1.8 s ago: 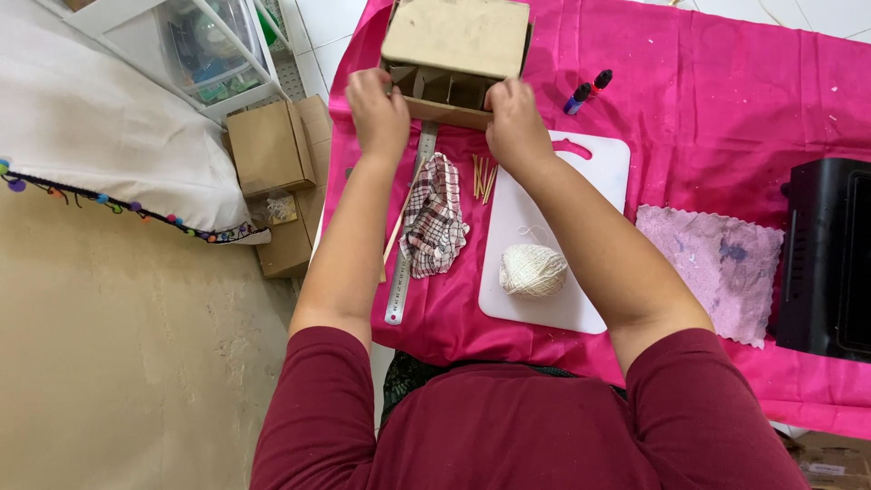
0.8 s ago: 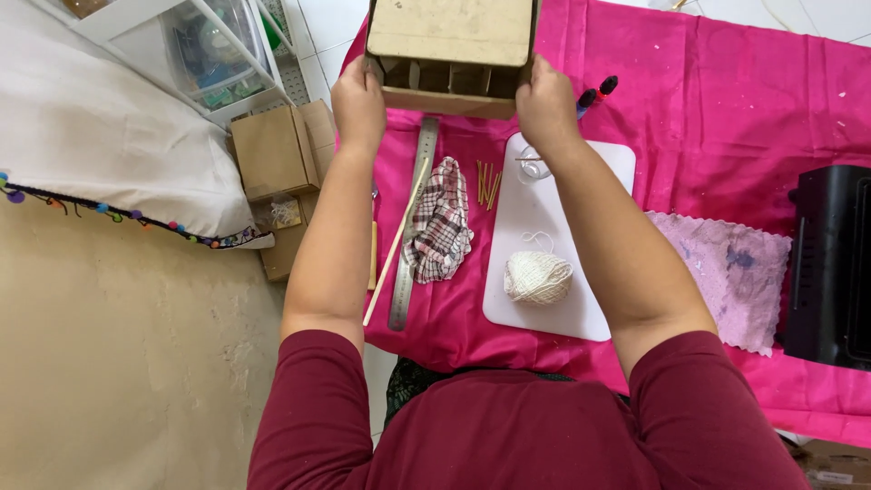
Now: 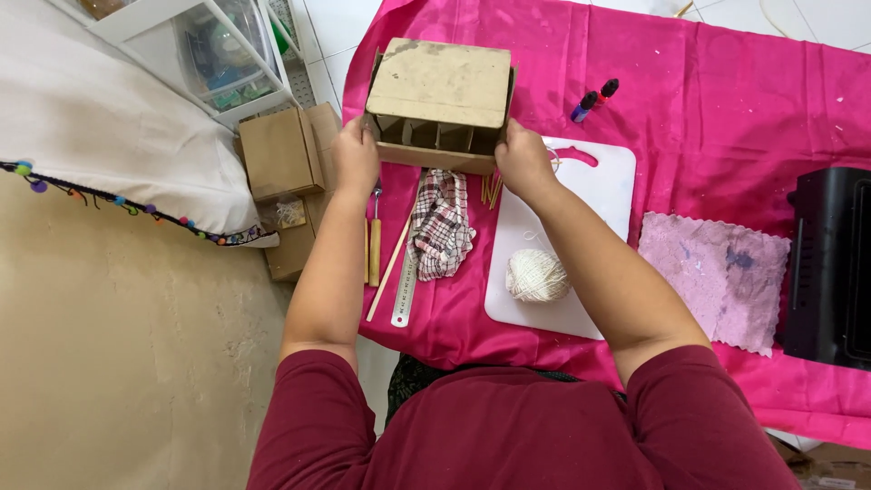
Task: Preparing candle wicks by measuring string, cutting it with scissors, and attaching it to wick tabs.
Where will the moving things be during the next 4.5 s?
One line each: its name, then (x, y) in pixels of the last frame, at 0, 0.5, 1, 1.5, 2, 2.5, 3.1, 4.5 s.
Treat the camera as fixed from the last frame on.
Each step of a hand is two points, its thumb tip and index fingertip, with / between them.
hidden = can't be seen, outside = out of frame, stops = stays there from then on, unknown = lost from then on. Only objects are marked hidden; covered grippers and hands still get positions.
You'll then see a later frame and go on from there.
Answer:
small clear glass cup: hidden hidden hidden hidden hidden hidden (473, 109) (589, 238)
left hand: (368, 128)/(369, 116) (370, 129)/(372, 118) (460, 163)/(456, 153) (463, 166)/(454, 154) (424, 112)/(432, 90) (451, 127)/(447, 127) (467, 130)/(474, 124) (491, 233)/(501, 222)
right hand: (501, 146)/(502, 131) (482, 156)/(505, 121) (493, 201)/(491, 203) (483, 217)/(487, 220) (498, 148)/(484, 137) (471, 125)/(469, 122) (477, 142)/(476, 119) (600, 264)/(609, 251)

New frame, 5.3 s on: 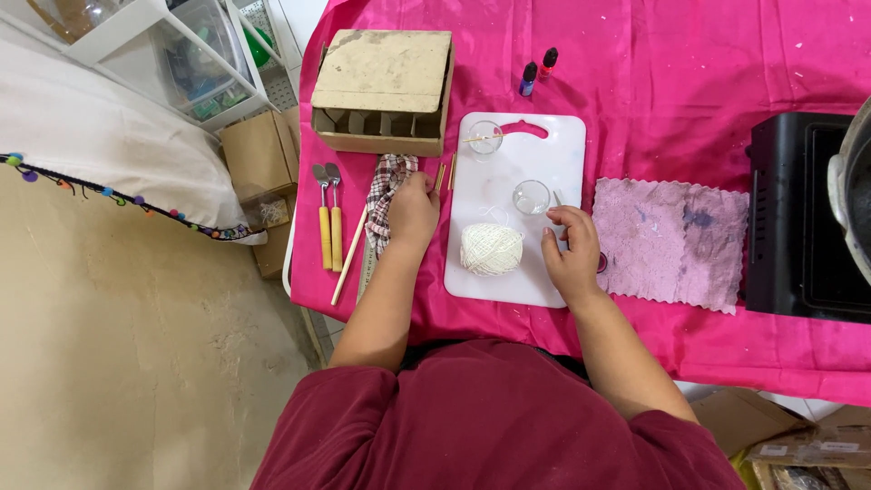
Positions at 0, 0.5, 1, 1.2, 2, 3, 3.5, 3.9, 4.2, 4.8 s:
ball of white string: (491, 249) (491, 249) (491, 249) (491, 249) (491, 249) (491, 249) (496, 251) (490, 259) (487, 250) (440, 224)
short wooden stick: (438, 180) (438, 181) (475, 178) (527, 207) (531, 198) stops
left hand: (436, 195)/(430, 188) (431, 196)/(428, 185) (462, 192)/(462, 184) (512, 209)/(514, 199) (506, 200)/(513, 179) (498, 198)/(502, 177) (498, 299)/(489, 227) (476, 285)/(478, 233) (465, 257)/(493, 242) (409, 231)/(451, 217)
right hand: (549, 228)/(549, 216) (554, 225)/(556, 214) (556, 221)/(561, 208) (547, 215)/(555, 194) (555, 200)/(559, 187) (578, 195)/(581, 184) (528, 263)/(531, 243) (534, 280)/(535, 231) (508, 302)/(509, 236) (566, 265)/(556, 262)

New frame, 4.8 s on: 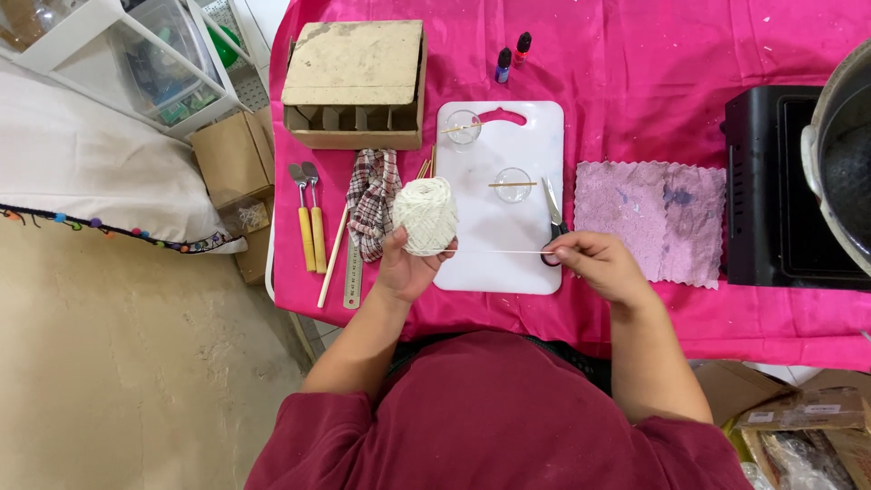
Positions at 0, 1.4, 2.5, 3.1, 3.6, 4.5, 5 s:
ball of white string: (425, 215) (504, 274) stops
short wooden stick: (513, 184) (513, 184) (513, 184) (513, 184) (523, 184) (507, 231) (502, 236)
left hand: (393, 224)/(435, 208) (497, 315)/(508, 246) (498, 235)/(494, 230) (507, 236)/(502, 231) (512, 185)/(516, 182) (505, 243)/(506, 227) (509, 244)/(509, 230)
right hand: (554, 249)/(544, 246) (503, 247)/(504, 230) (506, 248)/(505, 229) (499, 247)/(501, 241) (515, 233)/(514, 232) (506, 238)/(510, 238) (502, 239)/(505, 239)

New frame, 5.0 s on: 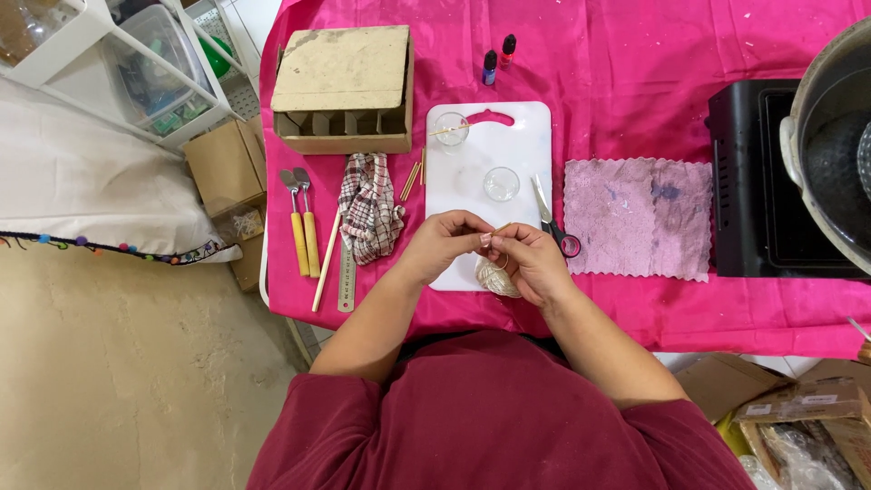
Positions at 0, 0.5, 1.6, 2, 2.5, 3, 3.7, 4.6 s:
short wooden stick: (490, 235) (487, 218) (484, 232) (491, 233) (493, 231) (494, 227) (474, 232) (488, 229)
left hand: (496, 243)/(496, 229) (474, 225)/(479, 220) (477, 235)/(479, 230) (487, 239)/(489, 233) (488, 236)/(489, 225) (482, 234)/(481, 220) (462, 231)/(465, 219) (477, 235)/(452, 224)

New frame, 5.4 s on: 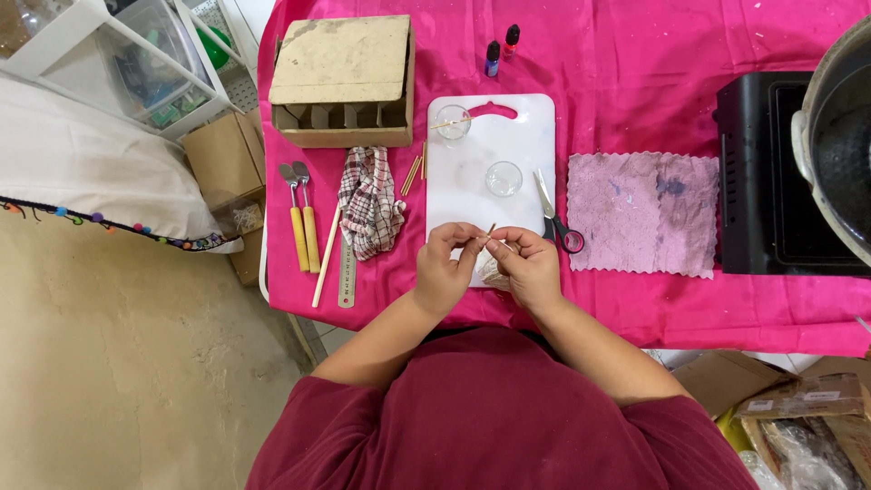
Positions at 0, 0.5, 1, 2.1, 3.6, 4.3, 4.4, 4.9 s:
short wooden stick: (490, 231) (484, 234) (477, 253) (496, 256) (505, 248) (496, 251) (497, 248) (503, 244)
left hand: (479, 240)/(461, 234) (475, 236)/(477, 245) (477, 260)/(476, 230) (488, 260)/(490, 249) (491, 253)/(493, 245) (484, 254)/(489, 246) stops
right hand: (487, 244)/(492, 235) (482, 243)/(483, 238) (484, 258)/(481, 253) (508, 240)/(506, 231) (526, 254)/(531, 243) (503, 259)/(500, 246) (506, 250)/(503, 245) (526, 233)/(519, 226)

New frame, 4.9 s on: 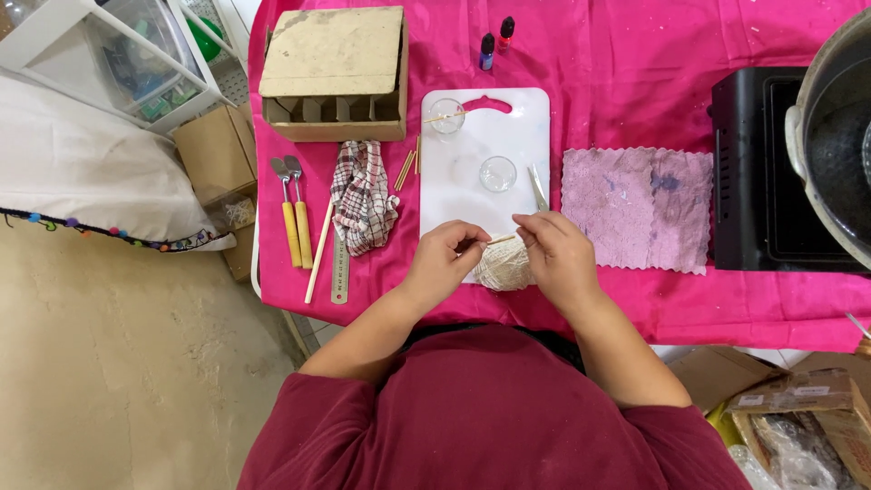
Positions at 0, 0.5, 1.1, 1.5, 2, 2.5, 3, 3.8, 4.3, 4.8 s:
right hand: (521, 229)/(514, 221) (495, 251)/(494, 236) (500, 237)/(507, 236) (501, 239)/(499, 240) (499, 237)/(496, 236) (502, 230)/(500, 232) (501, 234)/(497, 235) (497, 235)/(496, 233) (503, 233)/(499, 230) (505, 227)/(499, 226)

